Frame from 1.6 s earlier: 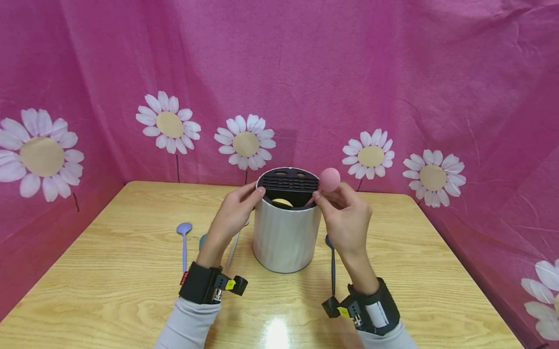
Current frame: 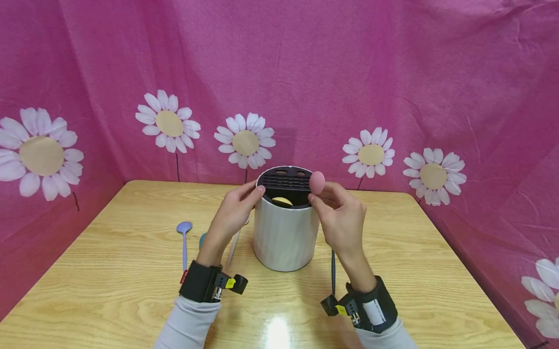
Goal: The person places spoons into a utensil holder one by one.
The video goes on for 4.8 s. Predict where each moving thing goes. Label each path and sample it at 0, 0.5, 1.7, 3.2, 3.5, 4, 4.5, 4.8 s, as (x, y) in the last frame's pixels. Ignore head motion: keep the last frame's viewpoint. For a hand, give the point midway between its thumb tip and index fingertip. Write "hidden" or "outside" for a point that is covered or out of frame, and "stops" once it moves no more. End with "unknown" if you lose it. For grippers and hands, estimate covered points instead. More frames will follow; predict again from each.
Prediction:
pink plastic spoon: (316, 183) (309, 186) (295, 192) stops
right hand: (314, 190) (312, 191) (319, 189) (358, 192) (355, 203) (353, 214) (352, 220) (351, 224)

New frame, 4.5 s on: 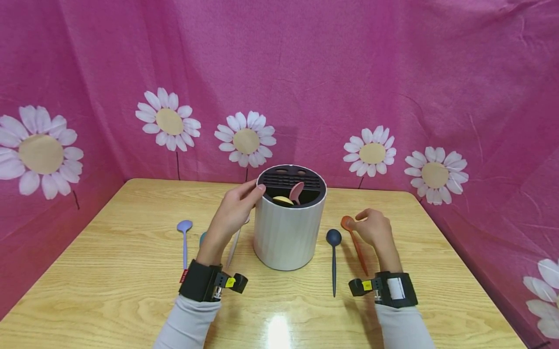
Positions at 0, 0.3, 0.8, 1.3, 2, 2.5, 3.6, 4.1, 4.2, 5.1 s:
right hand: (353, 219) (352, 224) (350, 229) (349, 232) (349, 236) stops

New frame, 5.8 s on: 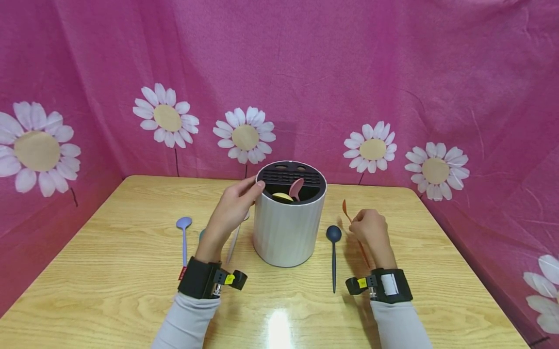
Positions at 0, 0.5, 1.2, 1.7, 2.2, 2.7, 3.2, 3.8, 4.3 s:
orange plastic spoon: (355, 233) (355, 228) (358, 216) (361, 203) (361, 189) (369, 178) (374, 170) (373, 169) (350, 174)
right hand: (354, 224) (353, 220) (357, 209) (361, 198) (364, 185) (367, 175) (372, 166) (367, 165) (347, 172)

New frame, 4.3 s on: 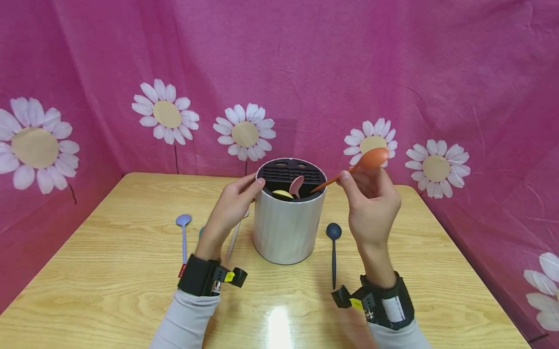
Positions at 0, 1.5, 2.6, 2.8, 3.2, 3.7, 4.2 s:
orange plastic spoon: (351, 172) (330, 176) (327, 175) (326, 176) (318, 179) hidden hidden
right hand: (347, 170) (325, 179) (321, 180) (320, 181) stops

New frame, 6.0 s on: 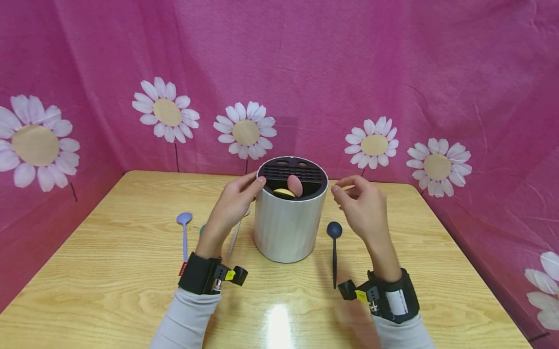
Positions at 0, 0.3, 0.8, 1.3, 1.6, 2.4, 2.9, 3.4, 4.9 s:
right hand: (337, 187) (336, 193) (341, 203) (340, 213) (341, 214) (339, 227) (339, 232) (337, 233) (334, 236)

